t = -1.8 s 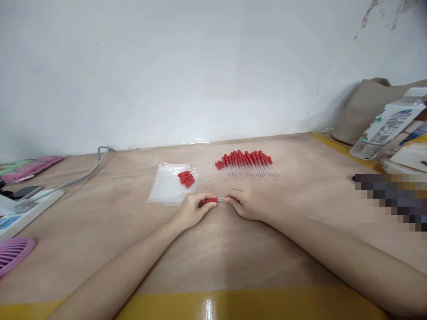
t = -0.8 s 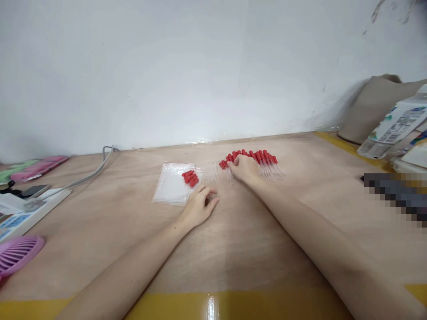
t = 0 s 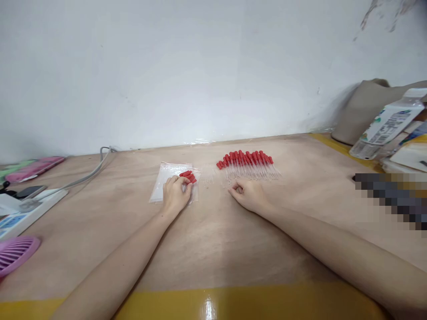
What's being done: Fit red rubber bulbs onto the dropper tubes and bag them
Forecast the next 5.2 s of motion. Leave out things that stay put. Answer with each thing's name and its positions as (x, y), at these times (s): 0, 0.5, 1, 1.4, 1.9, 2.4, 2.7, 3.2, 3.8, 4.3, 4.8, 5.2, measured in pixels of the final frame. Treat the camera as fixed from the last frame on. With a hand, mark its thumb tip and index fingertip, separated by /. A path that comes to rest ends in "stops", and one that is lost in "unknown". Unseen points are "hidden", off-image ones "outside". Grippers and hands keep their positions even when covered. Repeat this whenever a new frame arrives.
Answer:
red rubber bulb: (190, 182) (193, 185) (204, 190) (209, 193) (211, 199) (209, 198) (211, 203) (210, 203) (222, 170) (224, 163) hidden hidden
clear dropper tube: hidden (215, 179) (228, 184) (224, 190) (224, 197) (224, 197) (225, 200) (223, 202) (231, 184) hidden hidden hidden
left hand: (190, 184)/(190, 184) (193, 184)/(193, 184) (206, 192)/(207, 189) (212, 195)/(215, 192) (215, 201)/(217, 200) (215, 201)/(216, 197) (217, 205)/(218, 202) (217, 204)/(218, 201) (208, 193)/(205, 185) (208, 194)/(207, 196) (206, 192)/(203, 193) (189, 182)/(187, 182)
right hand: (231, 189)/(233, 192) (217, 175)/(219, 177) (230, 183)/(231, 184) (231, 192)/(226, 192) (230, 197)/(225, 201) (231, 197)/(229, 199) (229, 199)/(228, 203) (223, 200)/(225, 207) (228, 181)/(231, 189) (224, 165)/(227, 168) (217, 170)/(220, 173) (226, 183)/(228, 188)

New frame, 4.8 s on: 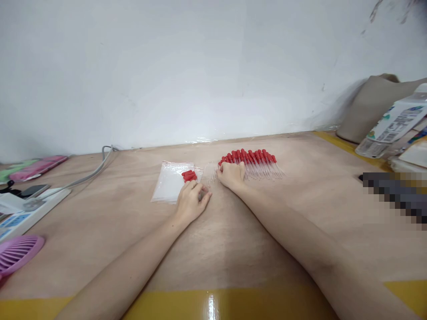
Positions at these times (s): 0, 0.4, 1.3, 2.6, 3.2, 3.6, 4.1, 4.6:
red rubber bulb: hidden (187, 180) (201, 190) (218, 201) (214, 201) (215, 203) (213, 198) (229, 158)
clear dropper tube: hidden hidden (231, 190) (230, 199) (228, 199) (228, 202) (225, 202) (234, 167)
left hand: (209, 191)/(205, 192) (191, 181)/(189, 181) (199, 192)/(198, 189) (221, 203)/(222, 204) (220, 203)/(221, 200) (221, 205)/(222, 202) (215, 199)/(217, 193) (204, 190)/(207, 186)
right hand: (219, 169)/(222, 172) (228, 182)/(231, 187) (236, 190)/(238, 192) (234, 197)/(227, 198) (235, 199)/(232, 202) (230, 201)/(229, 206) (228, 202)/(232, 211) (228, 163)/(231, 169)

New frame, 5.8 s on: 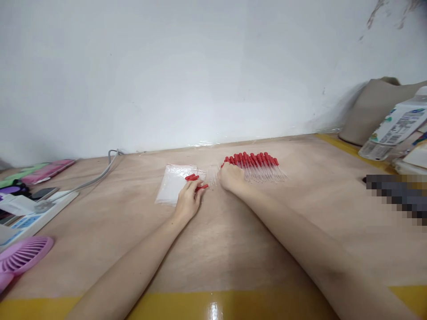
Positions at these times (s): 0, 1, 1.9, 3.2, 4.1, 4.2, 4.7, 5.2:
red rubber bulb: (204, 187) (216, 195) (220, 198) (222, 200) (226, 169) (228, 164) (228, 165) hidden
clear dropper tube: hidden (231, 195) (233, 196) (235, 199) (235, 180) (235, 177) hidden hidden
left hand: (202, 188)/(204, 184) (221, 199)/(221, 197) (224, 201)/(225, 197) (224, 204)/(225, 201) (213, 196)/(210, 186) (212, 197)/(211, 189) (213, 197)/(212, 194) (213, 196)/(212, 195)
right hand: (223, 172)/(224, 173) (241, 197)/(239, 200) (242, 196)/(240, 197) (239, 199)/(241, 204) (237, 182)/(236, 185) (232, 175)/(233, 179) (226, 169)/(230, 171) (222, 169)/(227, 173)

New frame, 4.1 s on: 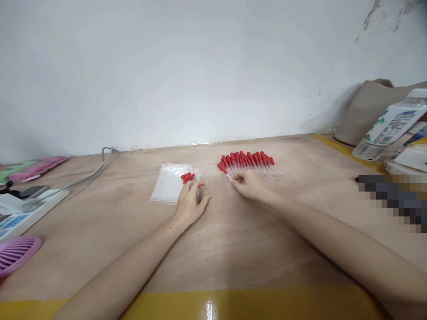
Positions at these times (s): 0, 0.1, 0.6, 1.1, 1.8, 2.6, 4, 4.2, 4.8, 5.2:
red rubber bulb: hidden hidden hidden hidden (186, 177) (209, 200) (215, 203) (211, 197) (212, 203) (212, 203)
left hand: (208, 195)/(206, 185) (208, 196)/(206, 188) (209, 196)/(207, 193) (208, 196)/(207, 194) (187, 177)/(188, 174) (211, 202)/(214, 196) (218, 205)/(221, 204) (217, 202)/(218, 196) (218, 205)/(219, 204) (218, 206)/(220, 205)
right hand: (232, 181)/(232, 184) (228, 174)/(229, 179) (222, 169)/(227, 170) (218, 168)/(224, 172) (217, 176)/(218, 176) (240, 196)/(235, 196) (231, 200)/(230, 203) (232, 198)/(228, 198) (232, 200)/(231, 205) (228, 202)/(229, 206)

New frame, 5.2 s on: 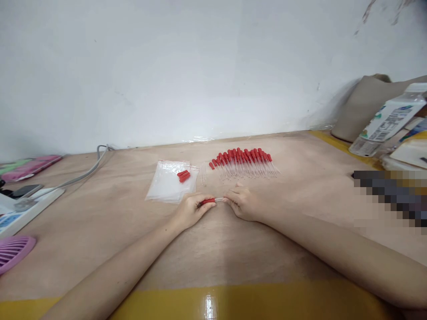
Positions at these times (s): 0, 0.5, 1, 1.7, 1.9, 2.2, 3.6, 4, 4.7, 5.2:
red rubber bulb: (208, 201) (207, 191) (218, 160) hidden hidden hidden hidden hidden hidden hidden
red rubber bulb: hidden hidden hidden hidden (183, 178) (188, 182) (206, 191) (207, 194) stops
left hand: (215, 203)/(216, 202) (207, 193)/(206, 183) (195, 186)/(190, 178) (195, 187)/(191, 179) (195, 187)/(191, 180) (192, 185)/(192, 183) (210, 194)/(212, 190) (210, 195)/(214, 195) (214, 198)/(216, 196) (214, 200)/(215, 196)
right hand: (225, 199)/(226, 203) (226, 194)/(227, 200) (217, 164)/(219, 168) (208, 166)/(213, 169) (206, 168)/(209, 170) (206, 170)/(204, 173) (229, 194)/(230, 197) (228, 195)/(227, 200) stops

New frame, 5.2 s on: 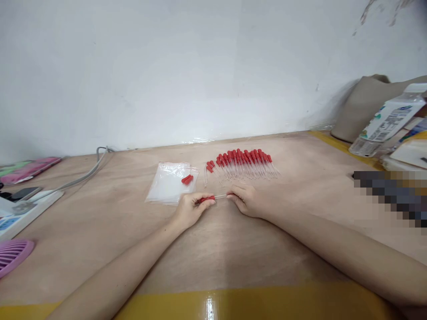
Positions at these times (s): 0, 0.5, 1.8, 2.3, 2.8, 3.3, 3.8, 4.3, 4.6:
red rubber bulb: (207, 198) (207, 202) (228, 155) hidden hidden hidden hidden hidden hidden
clear dropper tube: (222, 196) (221, 200) (236, 168) hidden hidden hidden hidden hidden hidden
red rubber bulb: hidden (186, 179) hidden (186, 179) (188, 180) (190, 186) (190, 182) (214, 202) (211, 196)
clear dropper tube: hidden (206, 176) (206, 176) (206, 176) (204, 177) (216, 179) (234, 183) (229, 187) (228, 192)
red rubber bulb: (189, 180) (189, 180) (189, 180) (189, 180) (191, 185) (193, 184) (197, 184) stops
left hand: (214, 201)/(215, 198) (215, 204)/(216, 201) (195, 184)/(193, 176) (196, 187)/(194, 180) (197, 187)/(197, 182) (196, 186)/(197, 185) (192, 184)/(192, 181) (212, 203)/(219, 196) (215, 197)/(218, 198)
right hand: (230, 195)/(227, 198) (225, 198)/(226, 205) (231, 166)/(233, 173) (226, 162)/(231, 166) (205, 172)/(210, 173) (215, 174)/(219, 180) (242, 188)/(237, 187) (240, 190)/(233, 190) (236, 194)/(234, 196)

